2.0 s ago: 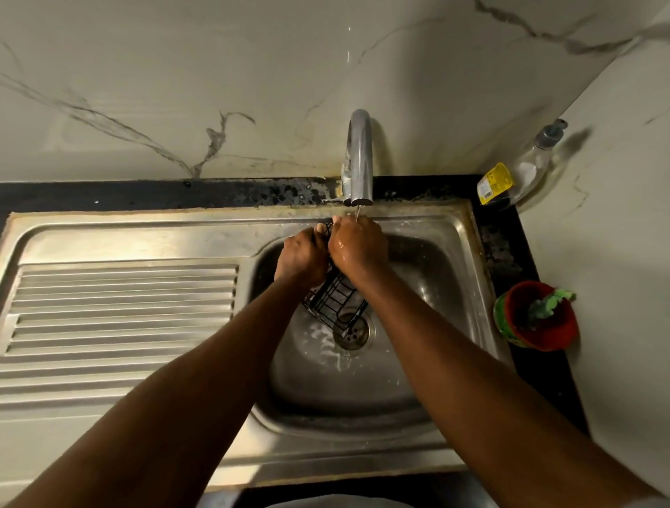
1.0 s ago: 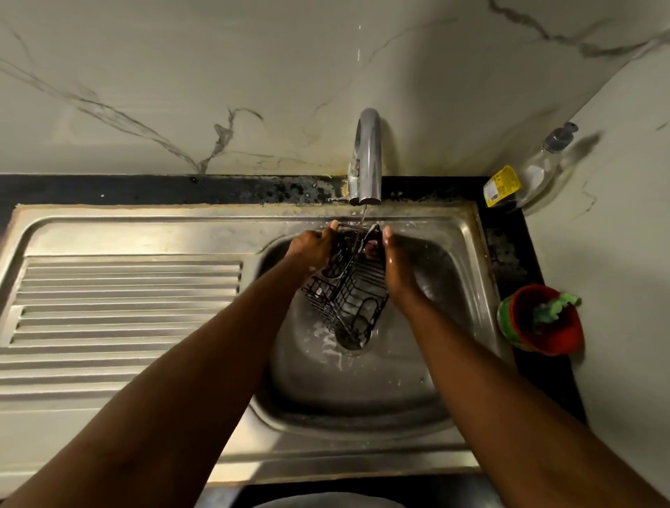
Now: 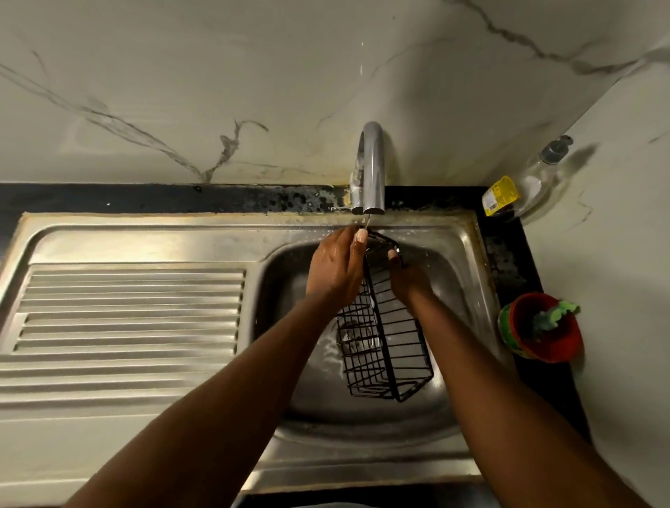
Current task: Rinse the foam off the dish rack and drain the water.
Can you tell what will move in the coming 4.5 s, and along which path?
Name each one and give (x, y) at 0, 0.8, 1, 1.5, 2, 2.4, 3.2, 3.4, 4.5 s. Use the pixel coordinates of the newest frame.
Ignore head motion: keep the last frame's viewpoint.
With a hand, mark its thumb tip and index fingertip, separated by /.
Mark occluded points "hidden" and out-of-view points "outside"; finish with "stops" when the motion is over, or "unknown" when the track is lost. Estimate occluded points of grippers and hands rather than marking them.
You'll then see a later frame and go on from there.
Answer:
black wire dish rack: (383, 319) (379, 331) (375, 302) (359, 275) (347, 283) (365, 282) (333, 296) (335, 288) (340, 299)
left hand: (359, 232)/(366, 236) (355, 237)/(340, 261) (333, 227)/(331, 252) (321, 234)/(317, 265) (298, 221)/(300, 258) (297, 231)/(310, 265) (333, 236)/(326, 255) (326, 230)/(320, 265) (297, 210)/(317, 240)
right hand: (394, 251)/(395, 270) (364, 283)/(374, 302) (373, 259)/(373, 269) (361, 233)/(380, 258) (366, 236)/(374, 254) (308, 263)/(308, 267) (337, 226)/(355, 242) (361, 219)/(357, 237) (333, 238)/(337, 233)

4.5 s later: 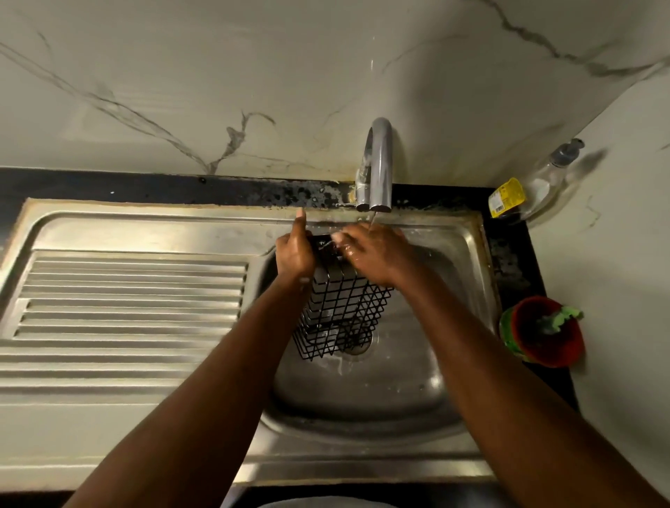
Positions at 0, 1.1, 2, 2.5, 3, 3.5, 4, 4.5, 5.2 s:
black wire dish rack: (341, 296) (377, 287) (368, 274) (353, 272) (373, 262) (373, 264) (352, 267) (369, 301) (380, 306)
left hand: (302, 206)/(320, 236) (336, 247)/(324, 249) (302, 240)/(299, 282) (270, 246)/(297, 277) (295, 273)/(308, 268) (296, 237)/(320, 276) (284, 242)/(290, 283) (326, 231)/(321, 270) (320, 220)/(333, 247)
right hand: (337, 235)/(341, 230) (395, 260)/(395, 262) (405, 224)/(410, 235) (397, 224)/(401, 233) (279, 275)/(286, 236) (338, 244)/(374, 218) (422, 234)/(417, 271) (382, 249)/(384, 256) (386, 242)/(382, 253)

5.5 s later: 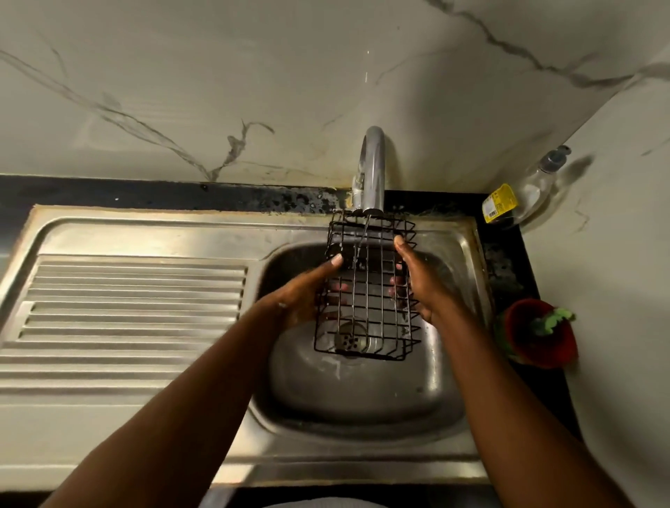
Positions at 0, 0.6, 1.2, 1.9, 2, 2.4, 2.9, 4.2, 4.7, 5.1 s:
black wire dish rack: (368, 287) (379, 287) (377, 297) (373, 266) (370, 272) (365, 272) (355, 291) (334, 293) (338, 292) (332, 289)
left hand: (345, 265)/(346, 278) (373, 257)/(361, 267) (370, 273)/(365, 251) (306, 256)/(313, 271) (304, 263)/(312, 279) (314, 235)/(322, 251) (311, 257)/(322, 281) (332, 224)/(340, 257) (335, 223)/(327, 267) (331, 222)/(329, 252)
right hand: (395, 238)/(387, 256) (427, 251)/(415, 264) (412, 242)/(410, 242) (428, 252)/(425, 262) (424, 254)/(415, 263) (426, 252)/(413, 243) (331, 258)/(351, 241) (354, 252)/(354, 236) (347, 233)/(345, 240) (344, 226)/(341, 228)

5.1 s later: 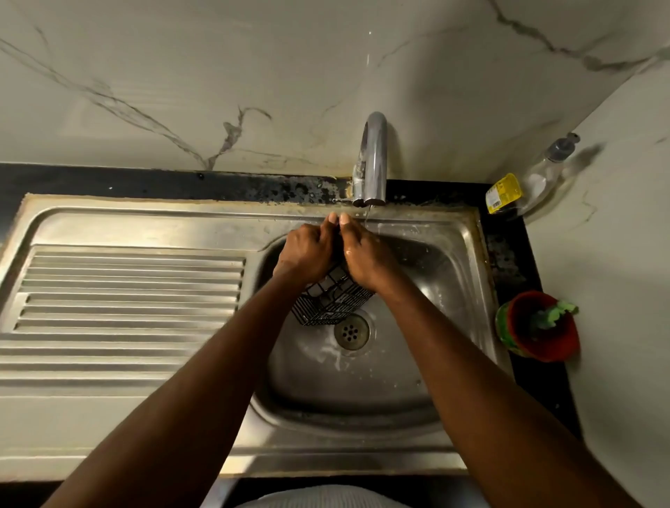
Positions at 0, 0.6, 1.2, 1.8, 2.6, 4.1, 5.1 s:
black wire dish rack: (332, 281) (345, 281) (361, 294) (373, 281) (353, 280) (367, 278) (388, 263)
left hand: (331, 212)/(328, 243) (311, 218)/(318, 244) (325, 228)/(332, 251) (327, 221)/(334, 248) (293, 233)/(303, 253) (305, 225)/(324, 252) (335, 208)/(347, 236)
right hand: (344, 216)/(340, 218) (370, 227)/(376, 235) (346, 241)/(347, 237) (351, 233)/(365, 211) (346, 256)/(368, 228) (421, 233)/(420, 252) (445, 232)/(443, 272)

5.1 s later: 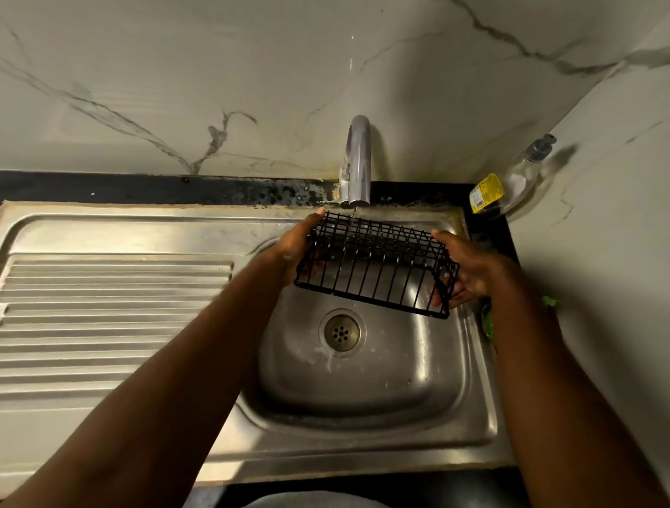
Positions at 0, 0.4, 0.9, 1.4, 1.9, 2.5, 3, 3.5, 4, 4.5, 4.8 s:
black wire dish rack: (377, 264) (367, 256) (330, 263) (340, 262) (353, 274) (356, 266) (356, 258) (324, 274) (329, 271) (376, 281) (377, 268)
left hand: (323, 211)/(335, 238) (309, 206)/(324, 237) (269, 222)/(281, 251) (269, 238)/(290, 248) (286, 243)/(301, 262) (284, 222)/(311, 238) (290, 228)/(308, 239) (264, 238)/(280, 254) (260, 242)/(285, 262) (295, 232)/(327, 274) (299, 228)/(330, 261)
right hand: (431, 232)/(431, 271) (417, 225)/(418, 262) (381, 225)/(387, 259) (417, 220)/(399, 240) (462, 252)/(428, 233) (417, 290)/(415, 245) (423, 251)/(434, 230) (381, 278)/(404, 239) (378, 273)/(381, 261) (447, 240)/(427, 267) (453, 228)/(437, 246)

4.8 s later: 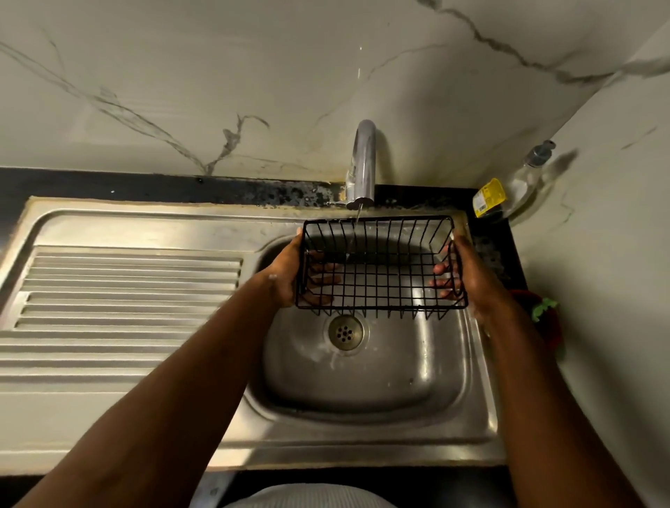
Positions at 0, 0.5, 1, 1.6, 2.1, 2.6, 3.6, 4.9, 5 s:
black wire dish rack: (380, 266) (408, 271) (423, 267) (424, 261) (419, 267) (419, 252) (364, 262) (348, 276) (345, 266)
left hand: (306, 227)/(335, 259) (335, 251)/(358, 265) (349, 249)/(371, 262) (355, 237)/(376, 250) (348, 222)/(366, 234) (349, 220)/(366, 249) (312, 237)/(322, 256) (351, 285)/(313, 241) (352, 280)/(310, 241)
right hand: (454, 228)/(439, 247) (475, 234)/(456, 259) (493, 232)/(477, 257) (496, 237)/(481, 262) (476, 250)/(472, 268) (507, 206)/(470, 243) (411, 195)/(421, 223) (340, 222)/(373, 215) (342, 219)/(372, 212)

